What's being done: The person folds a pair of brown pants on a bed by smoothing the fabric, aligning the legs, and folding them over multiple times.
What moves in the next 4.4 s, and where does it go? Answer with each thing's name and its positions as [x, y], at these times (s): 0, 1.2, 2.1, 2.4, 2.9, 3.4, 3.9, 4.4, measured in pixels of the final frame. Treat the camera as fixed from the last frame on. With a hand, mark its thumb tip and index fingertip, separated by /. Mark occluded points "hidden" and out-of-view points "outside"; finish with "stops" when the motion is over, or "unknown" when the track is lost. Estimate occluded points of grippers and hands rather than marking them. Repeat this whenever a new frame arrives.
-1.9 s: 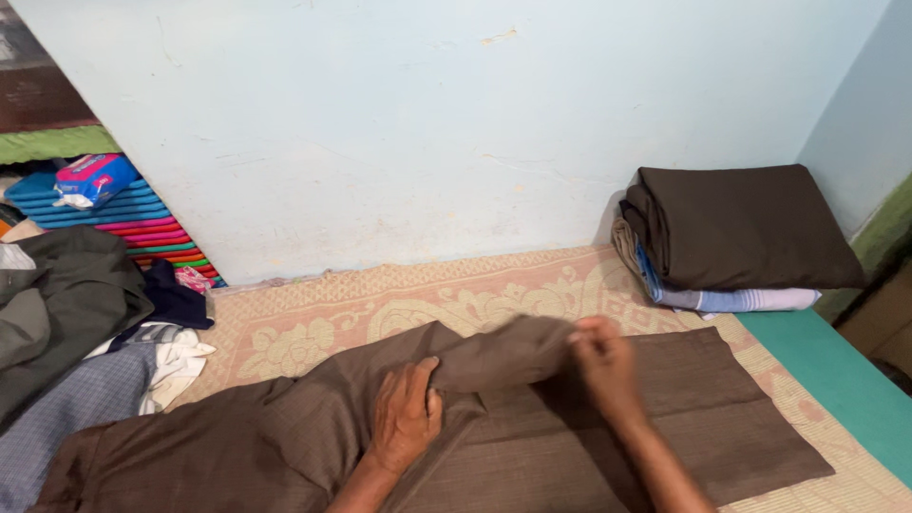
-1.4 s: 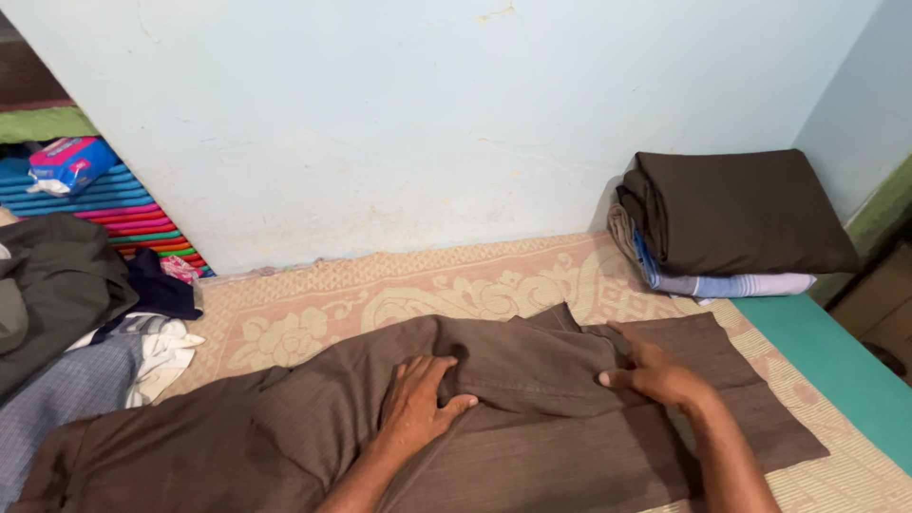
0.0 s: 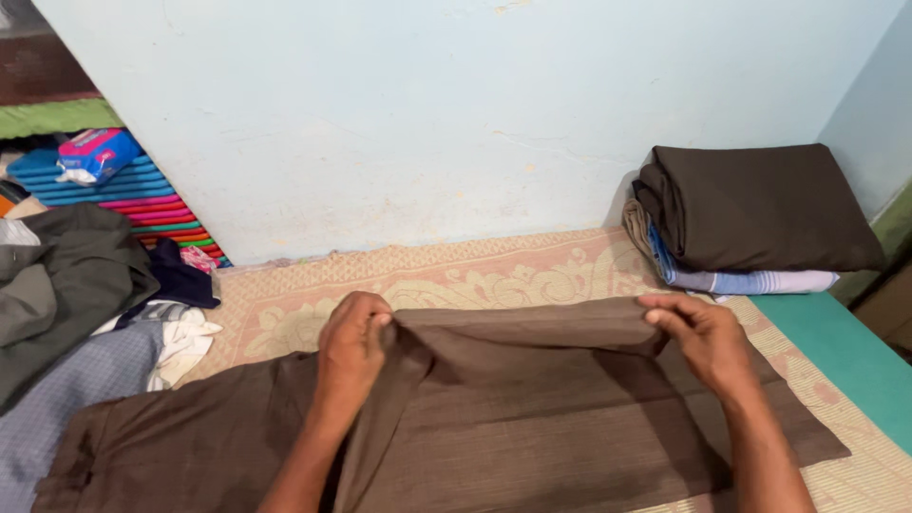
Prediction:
brown pants: [435, 413] [427, 390] [436, 394] [435, 395] [438, 397] [444, 402] [439, 406] [436, 414]
left hand: [387, 313]/[390, 318] [387, 312]/[382, 277] [449, 443]/[447, 414] [449, 452]/[445, 419] [446, 434]/[454, 417] [439, 375]/[450, 355] [457, 436]/[463, 436] [478, 482]/[496, 474]
right hand: [655, 310]/[649, 293] [739, 291]/[736, 290] [626, 352]/[652, 339] [638, 346]/[652, 351] [639, 354]/[665, 340] [673, 320]/[702, 307] [662, 365]/[677, 344] [711, 362]/[732, 351]

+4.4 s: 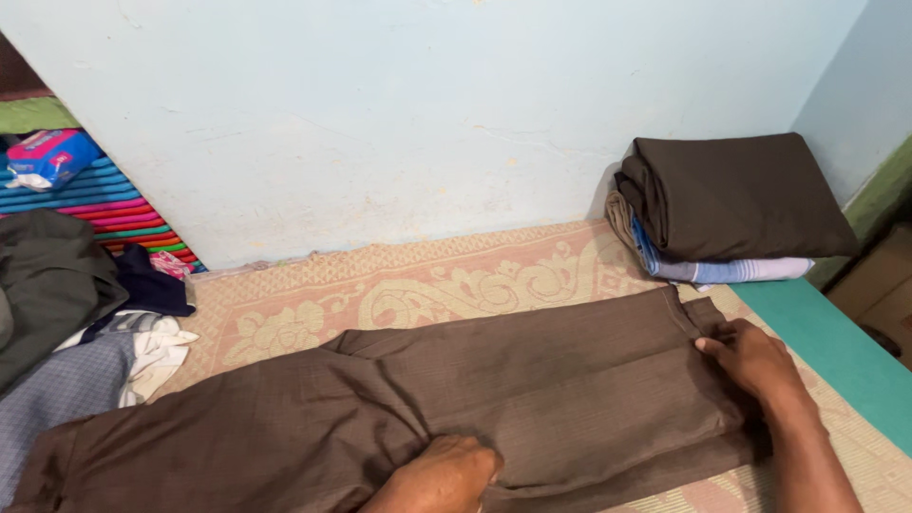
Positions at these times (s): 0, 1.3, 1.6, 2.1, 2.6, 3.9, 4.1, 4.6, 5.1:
left hand: [472, 485]/[490, 475] [327, 346]/[330, 337] [299, 332]/[297, 323] [480, 457]/[477, 432] [514, 503]/[512, 505] [478, 334]/[474, 334] [472, 313]/[470, 312] [613, 488]/[602, 453] [617, 501]/[619, 487]
right hand: [699, 350]/[720, 338] [713, 321]/[713, 341] [717, 306]/[735, 316] [719, 341]/[746, 361] [730, 349]/[746, 358] [729, 347]/[739, 347] [730, 340]/[742, 339] [724, 341]/[745, 342] [726, 355]/[740, 355]

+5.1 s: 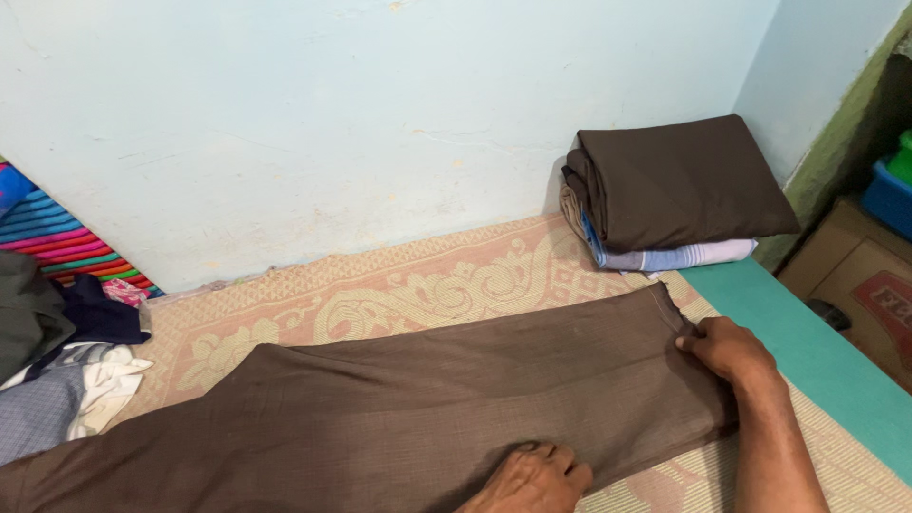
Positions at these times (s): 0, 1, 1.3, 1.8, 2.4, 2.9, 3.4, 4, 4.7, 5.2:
left hand: [569, 494]/[573, 479] outside/[358, 504] outside/[356, 483] [314, 406]/[266, 389] [462, 378]/[452, 333] [459, 371]/[450, 336] [461, 368]/[452, 336] [460, 368]/[451, 335] [464, 370]/[451, 334] [492, 388]/[477, 347]
right hand: [678, 341]/[693, 339] [705, 351]/[735, 349] [606, 381]/[627, 344] outside/[418, 413] [440, 409]/[447, 399] [588, 329]/[597, 286] [636, 300]/[640, 292] [655, 296]/[677, 294] [692, 333]/[698, 321] [637, 305]/[651, 295]

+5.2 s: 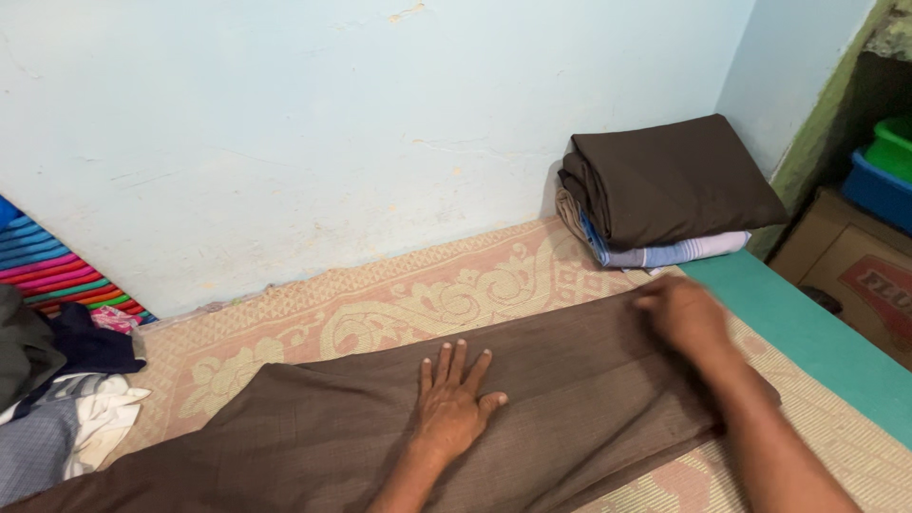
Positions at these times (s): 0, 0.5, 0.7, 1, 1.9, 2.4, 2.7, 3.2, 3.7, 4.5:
brown pants: [399, 439] [394, 459] stops
left hand: [504, 393]/[485, 353] [494, 387]/[478, 349] [495, 384]/[476, 347] [495, 384]/[475, 347] [539, 414]/[526, 369] [503, 375]/[480, 338] [589, 473]/[572, 414] outside/[231, 488] [318, 401]/[291, 371] [443, 430]/[439, 402]
right hand: [639, 302]/[651, 291] [548, 458]/[531, 380] [663, 384]/[664, 330] [613, 407]/[624, 343] [614, 336]/[621, 293] [614, 336]/[623, 292] [611, 333]/[617, 292] [604, 328]/[616, 289] stops

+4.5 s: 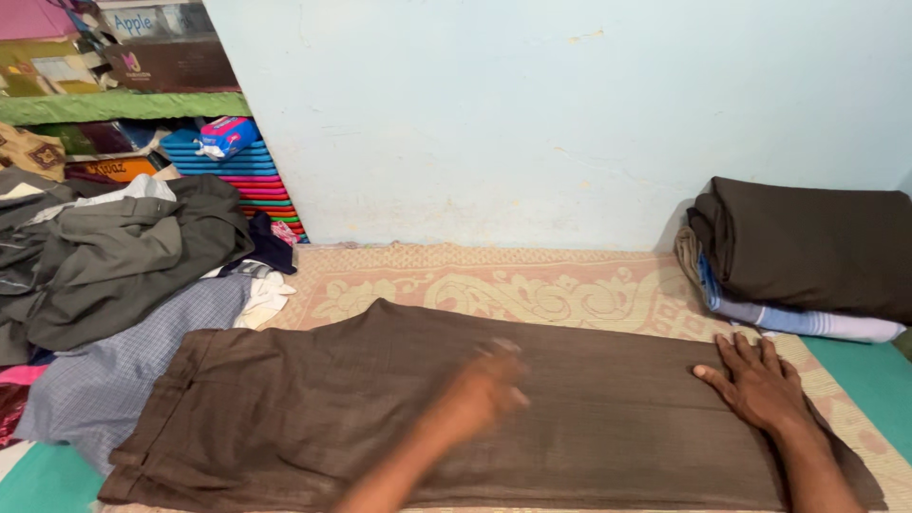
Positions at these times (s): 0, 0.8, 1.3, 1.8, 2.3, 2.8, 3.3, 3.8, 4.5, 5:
left hand: [518, 402]/[519, 379] [617, 359]/[596, 325] [530, 344]/[509, 314] stops
right hand: [697, 372]/[720, 337] [695, 369]/[720, 334] [616, 387]/[632, 329] [516, 376]/[530, 328] [704, 382]/[715, 338] [555, 458]/[550, 379] [756, 429]/[763, 379] [563, 408]/[580, 347] [693, 392]/[723, 345] [720, 486]/[719, 414]

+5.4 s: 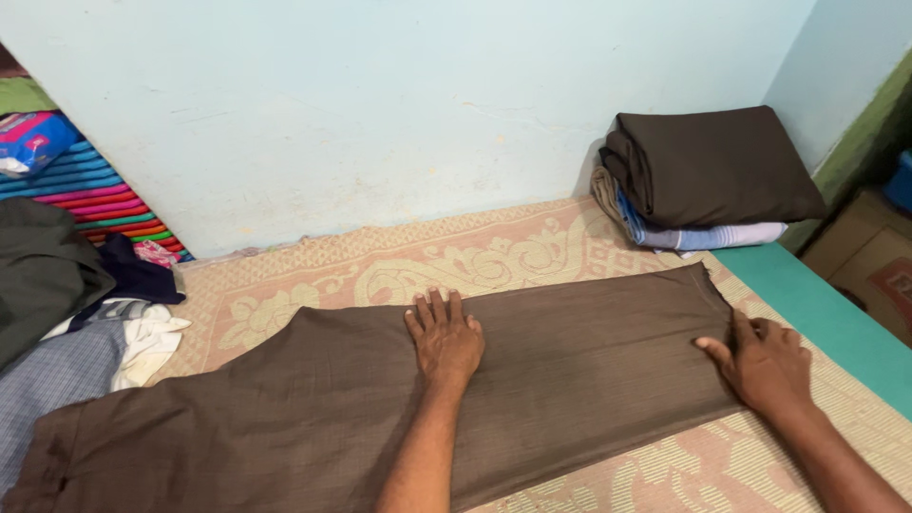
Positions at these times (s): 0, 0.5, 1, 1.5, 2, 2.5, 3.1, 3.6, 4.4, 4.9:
brown pants: [416, 406] [414, 406] [364, 419] [357, 431] [382, 419] [450, 403] [428, 417] [428, 417] [462, 406] [464, 406]
left hand: [469, 319]/[449, 291] [473, 316]/[449, 289] [468, 323]/[455, 287] [462, 325]/[452, 289] [484, 332]/[462, 294] [543, 344]/[516, 308] [543, 342]/[514, 309] [509, 338]/[482, 304] [192, 453]/[145, 483] [130, 512]/outside
right hand: [698, 344]/[730, 312] [723, 330]/[747, 342] [509, 351]/[510, 336] [569, 324]/[597, 328] [599, 303]/[616, 303] [659, 313]/[687, 330] [613, 317]/[624, 297] [504, 319]/[508, 296] [481, 345]/[492, 300] [478, 349]/[492, 299]

